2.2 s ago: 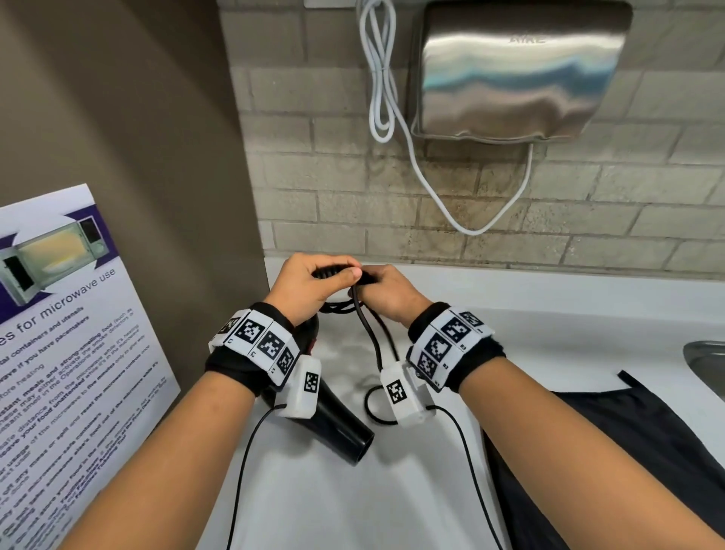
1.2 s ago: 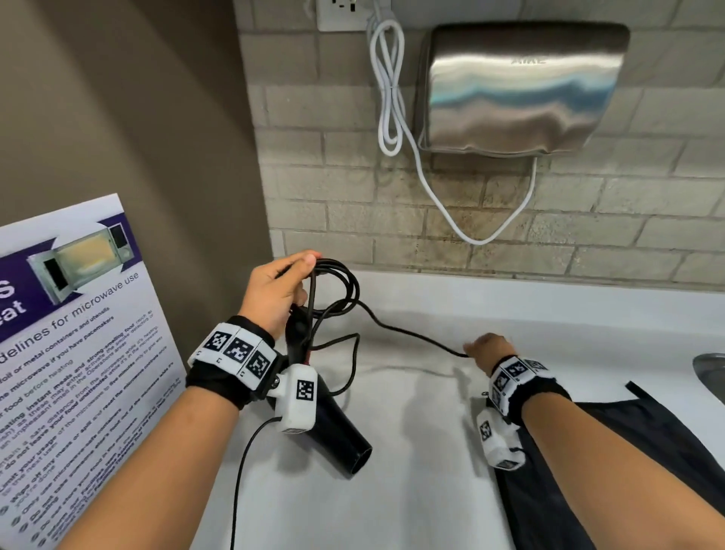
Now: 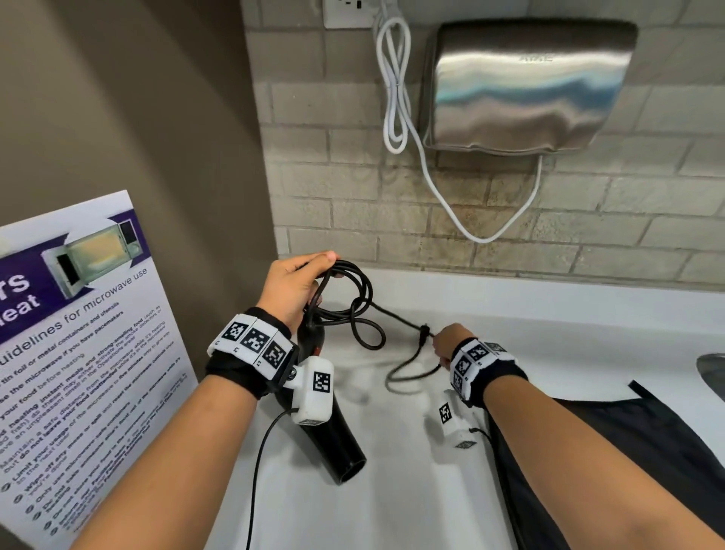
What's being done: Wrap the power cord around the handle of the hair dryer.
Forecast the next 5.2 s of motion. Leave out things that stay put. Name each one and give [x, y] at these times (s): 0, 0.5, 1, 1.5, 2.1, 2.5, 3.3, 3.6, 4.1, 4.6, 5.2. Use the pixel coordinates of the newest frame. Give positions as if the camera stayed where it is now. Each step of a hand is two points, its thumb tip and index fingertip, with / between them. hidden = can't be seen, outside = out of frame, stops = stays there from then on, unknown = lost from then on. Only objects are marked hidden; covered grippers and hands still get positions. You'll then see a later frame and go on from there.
black hair dryer with power cord: [323, 429] [319, 424] [325, 427] [326, 424] [322, 422] [316, 424] [320, 423] [322, 404] [323, 398] [325, 400] [336, 402]
left hand: [329, 253]/[338, 258] [319, 238]/[330, 250] [336, 245]/[343, 253] [333, 244]/[344, 254] [354, 253]/[363, 261] [325, 248]/[334, 259] [339, 256]/[348, 258] [347, 270]/[351, 262] [356, 267]/[361, 264] [350, 261]/[359, 259] [342, 247]/[350, 240]
right hand: [436, 340]/[437, 339] [378, 342]/[360, 332] [373, 286]/[369, 290] [352, 301]/[342, 265] [354, 299]/[342, 298] [418, 292]/[406, 295] [362, 309]/[353, 317] [376, 284]/[373, 292] [371, 261]/[379, 267] [369, 243]/[373, 260] [415, 296]/[404, 285]

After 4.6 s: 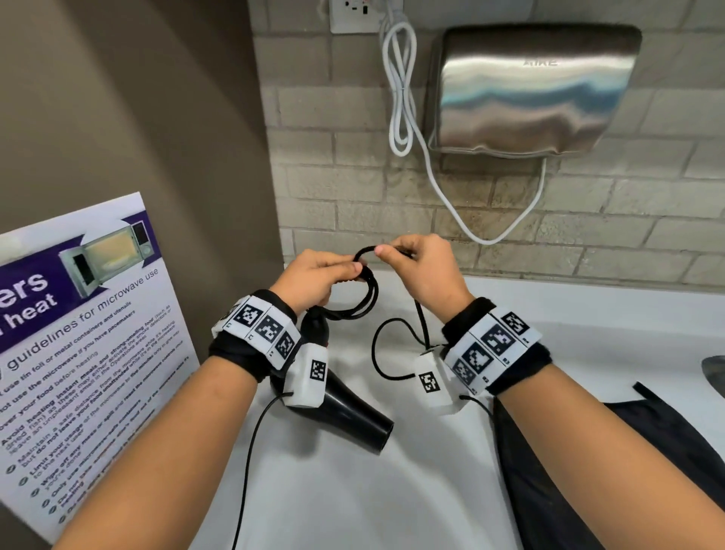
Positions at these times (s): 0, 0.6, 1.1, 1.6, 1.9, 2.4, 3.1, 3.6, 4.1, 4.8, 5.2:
black hair dryer with power cord: [332, 399] [343, 402] [345, 401] [346, 403] [349, 406] [350, 408] [350, 402] [355, 405] [346, 404] stops
left hand: [357, 262]/[366, 261] [349, 248]/[356, 241] [352, 244]/[365, 254] [361, 251]/[363, 254] [366, 263]/[368, 257] [378, 263]/[377, 259] [368, 256]/[373, 254] [367, 250]/[373, 250] [363, 255]/[374, 257] [354, 254]/[363, 253] [347, 245]/[358, 249]
right hand: [376, 244]/[380, 261] [421, 297]/[410, 286] [380, 258]/[371, 262] [363, 284]/[355, 291] [392, 289]/[379, 294] [456, 360]/[438, 342] [469, 315]/[451, 303] [394, 304]/[386, 304] [362, 280]/[380, 262] [465, 300]/[470, 313] [444, 327]/[445, 311]

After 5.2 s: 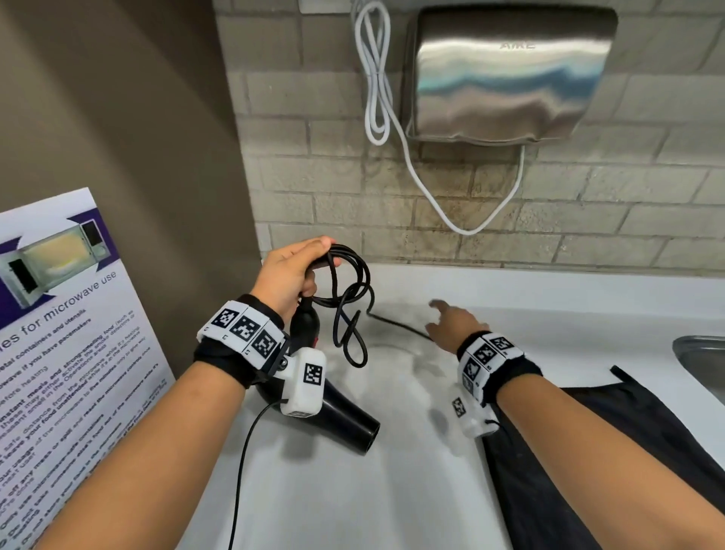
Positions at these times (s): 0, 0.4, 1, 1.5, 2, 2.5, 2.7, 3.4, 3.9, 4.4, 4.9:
black hair dryer with power cord: [328, 406] [329, 409] [322, 406] [326, 415] [319, 416] [318, 416] [318, 417] [315, 418] [311, 415] [315, 415] [324, 404]
left hand: [323, 240]/[335, 243] [337, 238]/[344, 243] [336, 250]/[345, 255] [322, 236]/[330, 243] [321, 229]/[328, 237] [315, 225]/[323, 232] [316, 226]/[330, 237] [315, 227]/[331, 238] [322, 231]/[339, 246] [323, 229]/[335, 243] [329, 242]/[331, 246]
right hand: [427, 320]/[427, 304] [363, 285]/[349, 279] [425, 268]/[422, 275] [415, 305]/[410, 274] [359, 328]/[363, 304] [368, 318]/[371, 336] [357, 296]/[358, 304] [345, 284]/[343, 257] [326, 271]/[351, 253] [381, 264]/[374, 286] [413, 306]/[409, 299]

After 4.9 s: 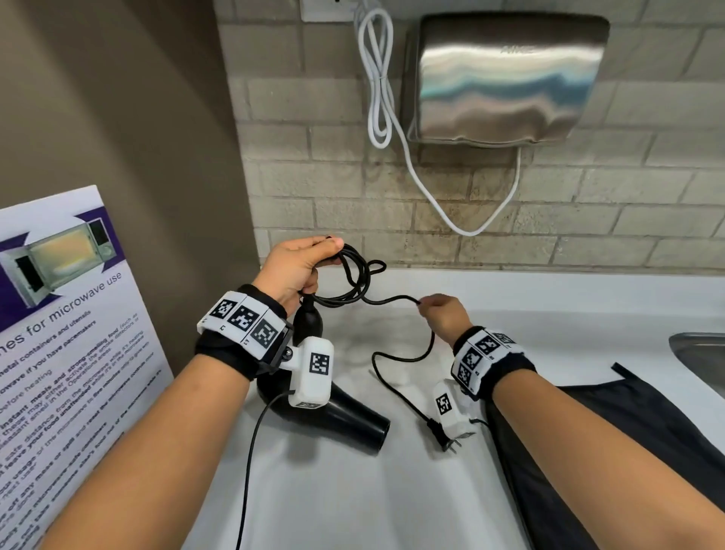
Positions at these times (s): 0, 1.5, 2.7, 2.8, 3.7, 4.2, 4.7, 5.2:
black hair dryer with power cord: [333, 408] [327, 400] [338, 406] [335, 404] [319, 402] [331, 404] stops
left hand: [337, 241]/[340, 245] [331, 231]/[333, 240] [349, 242]/[353, 246] [350, 243]/[353, 250] [368, 268]/[373, 267] [350, 248]/[350, 245] [359, 248]/[357, 241] [355, 244]/[356, 242]
right hand: [418, 307]/[413, 300] [404, 298]/[404, 295] [370, 317]/[354, 291] [361, 311]/[344, 306] [363, 228]/[369, 235] [411, 261]/[403, 252] [441, 336]/[447, 323] [467, 272]/[460, 271]

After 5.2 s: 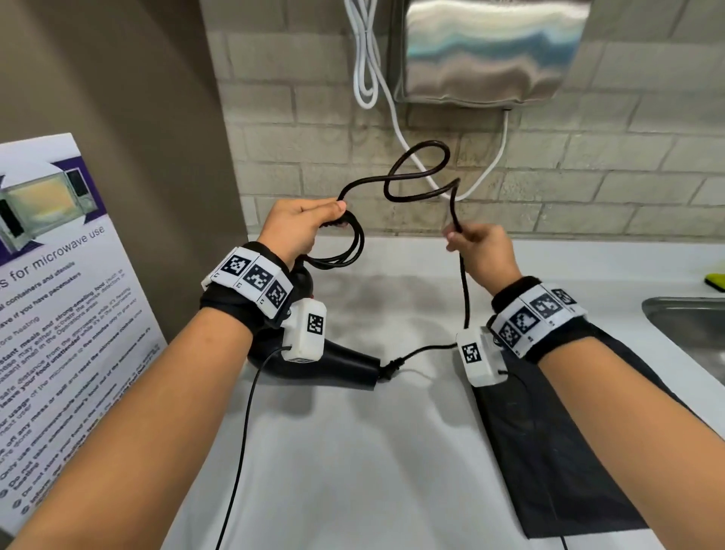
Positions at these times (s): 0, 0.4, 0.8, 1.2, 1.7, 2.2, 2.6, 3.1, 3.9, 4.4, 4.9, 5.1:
left hand: [340, 202]/[341, 201] [335, 196]/[338, 195] [335, 197]/[340, 197] [339, 202]/[340, 201] [330, 196]/[339, 198] [333, 194]/[339, 199] [333, 197]/[340, 210] [310, 191]/[319, 192] [322, 190]/[335, 193] [321, 189]/[334, 192] [313, 185]/[324, 186] [321, 187]/[338, 194]
right hand: [451, 232]/[444, 232] [469, 217]/[466, 209] [437, 317]/[407, 296] [441, 326]/[426, 326] [415, 249]/[403, 245] [368, 236]/[364, 233] [346, 223]/[360, 203] [416, 267]/[416, 275] [366, 255]/[354, 254] [400, 284]/[390, 285] [367, 239]/[357, 232] [337, 242]/[333, 227]

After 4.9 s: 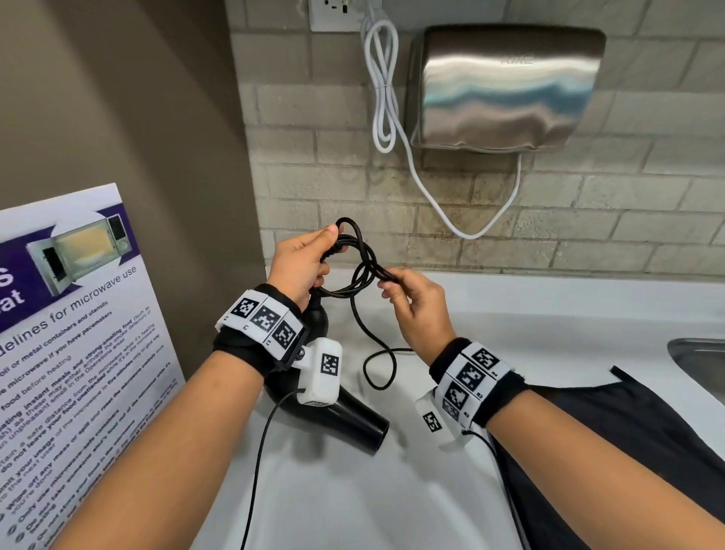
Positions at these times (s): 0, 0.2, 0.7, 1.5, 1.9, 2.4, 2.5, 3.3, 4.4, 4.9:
black hair dryer with power cord: [332, 411] [332, 410] [332, 408] [329, 406] [333, 406] [335, 408] [337, 407] [329, 399] [335, 381] [344, 396]
left hand: [333, 227]/[344, 227] [341, 229]/[357, 235] [340, 228]/[356, 234] [353, 242]/[367, 254] [349, 236]/[357, 246] [360, 255]/[364, 247] [358, 258]/[363, 250] [364, 260]/[363, 239] [342, 231]/[342, 222] [369, 252]/[371, 240]
right hand: [384, 280]/[374, 272] [354, 282]/[351, 267] [354, 279]/[351, 250] [334, 308]/[346, 252] [395, 278]/[399, 298] [390, 324]/[377, 287] [380, 309]/[368, 297] [376, 245]/[372, 251] [399, 290]/[398, 265] [491, 379]/[489, 379]

